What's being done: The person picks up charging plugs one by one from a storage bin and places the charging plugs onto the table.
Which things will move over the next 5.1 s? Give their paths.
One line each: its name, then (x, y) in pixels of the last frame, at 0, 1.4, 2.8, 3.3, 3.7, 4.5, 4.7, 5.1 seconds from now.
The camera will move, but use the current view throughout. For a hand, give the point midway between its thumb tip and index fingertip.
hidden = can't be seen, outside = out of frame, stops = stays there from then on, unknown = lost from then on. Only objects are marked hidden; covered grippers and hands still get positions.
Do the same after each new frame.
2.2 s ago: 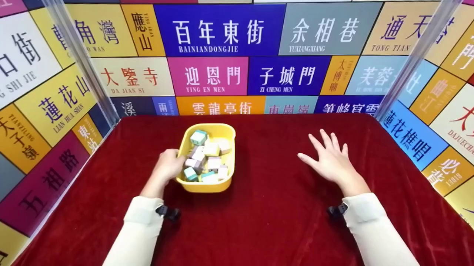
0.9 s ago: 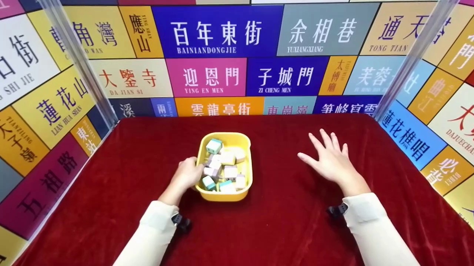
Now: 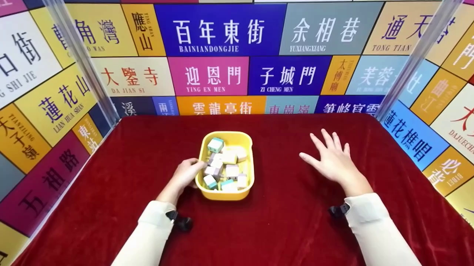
yellow and white charging plug: (230, 157) (230, 157) (225, 158) (226, 162) (226, 166) (225, 171) stops
right hand: (310, 140) (255, 150) (228, 155) (230, 160) (229, 162) (225, 171) (227, 171) (230, 172)

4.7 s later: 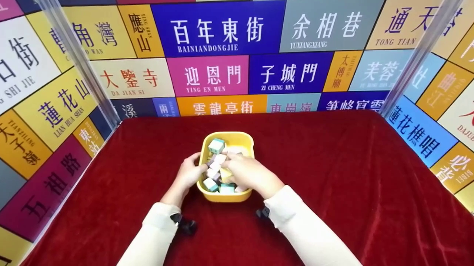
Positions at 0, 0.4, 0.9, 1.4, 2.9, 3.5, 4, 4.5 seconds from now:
yellow and white charging plug: (226, 174) (227, 174) (236, 159) (260, 146) (271, 153) stops
right hand: (229, 172) (231, 173) (236, 158) (259, 144) (271, 151) stops

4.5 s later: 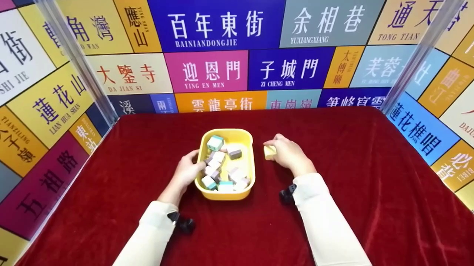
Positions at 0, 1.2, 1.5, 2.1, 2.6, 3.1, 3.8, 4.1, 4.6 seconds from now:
lilac and white charging plug: (214, 164) (214, 164) (214, 164) (214, 164) hidden hidden (221, 169) (224, 169) (226, 167)
right hand: (269, 149) (249, 137) (234, 147) (225, 167) (219, 167) (222, 166) (225, 166) (224, 164) (228, 164)

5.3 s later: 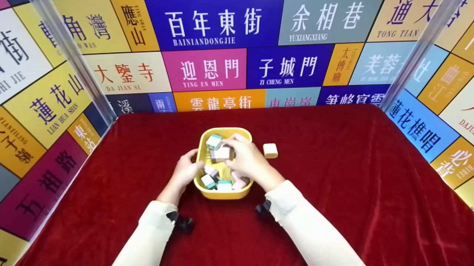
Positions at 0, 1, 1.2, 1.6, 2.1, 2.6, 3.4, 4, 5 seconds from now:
lilac and white charging plug: (223, 153) (268, 129) (275, 129) (283, 133) (288, 142) (288, 147) stops
right hand: (228, 148) (272, 124) (277, 125) (285, 128) (290, 137) (289, 143) stops

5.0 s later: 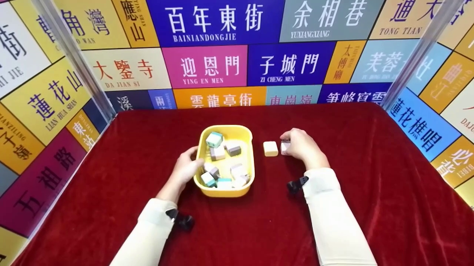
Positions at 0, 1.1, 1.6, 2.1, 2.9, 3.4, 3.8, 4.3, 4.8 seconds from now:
lilac and white charging plug: (238, 171) (238, 171) (238, 171) (238, 171) hidden hidden hidden hidden (229, 167)
right hand: (287, 142) (261, 134) (247, 139) (231, 159) (233, 173) (240, 168) (238, 166) (234, 165) (232, 163)

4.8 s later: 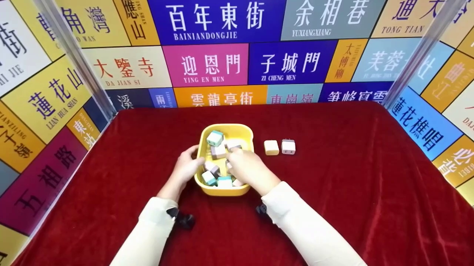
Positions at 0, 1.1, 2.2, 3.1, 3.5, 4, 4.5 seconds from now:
lilac and white charging plug: (230, 166) (228, 168) (234, 155) (258, 140) (266, 138) (283, 136) (290, 140)
right hand: (233, 162) (230, 160) (234, 152) (257, 136) (266, 133) (283, 131) (293, 135)

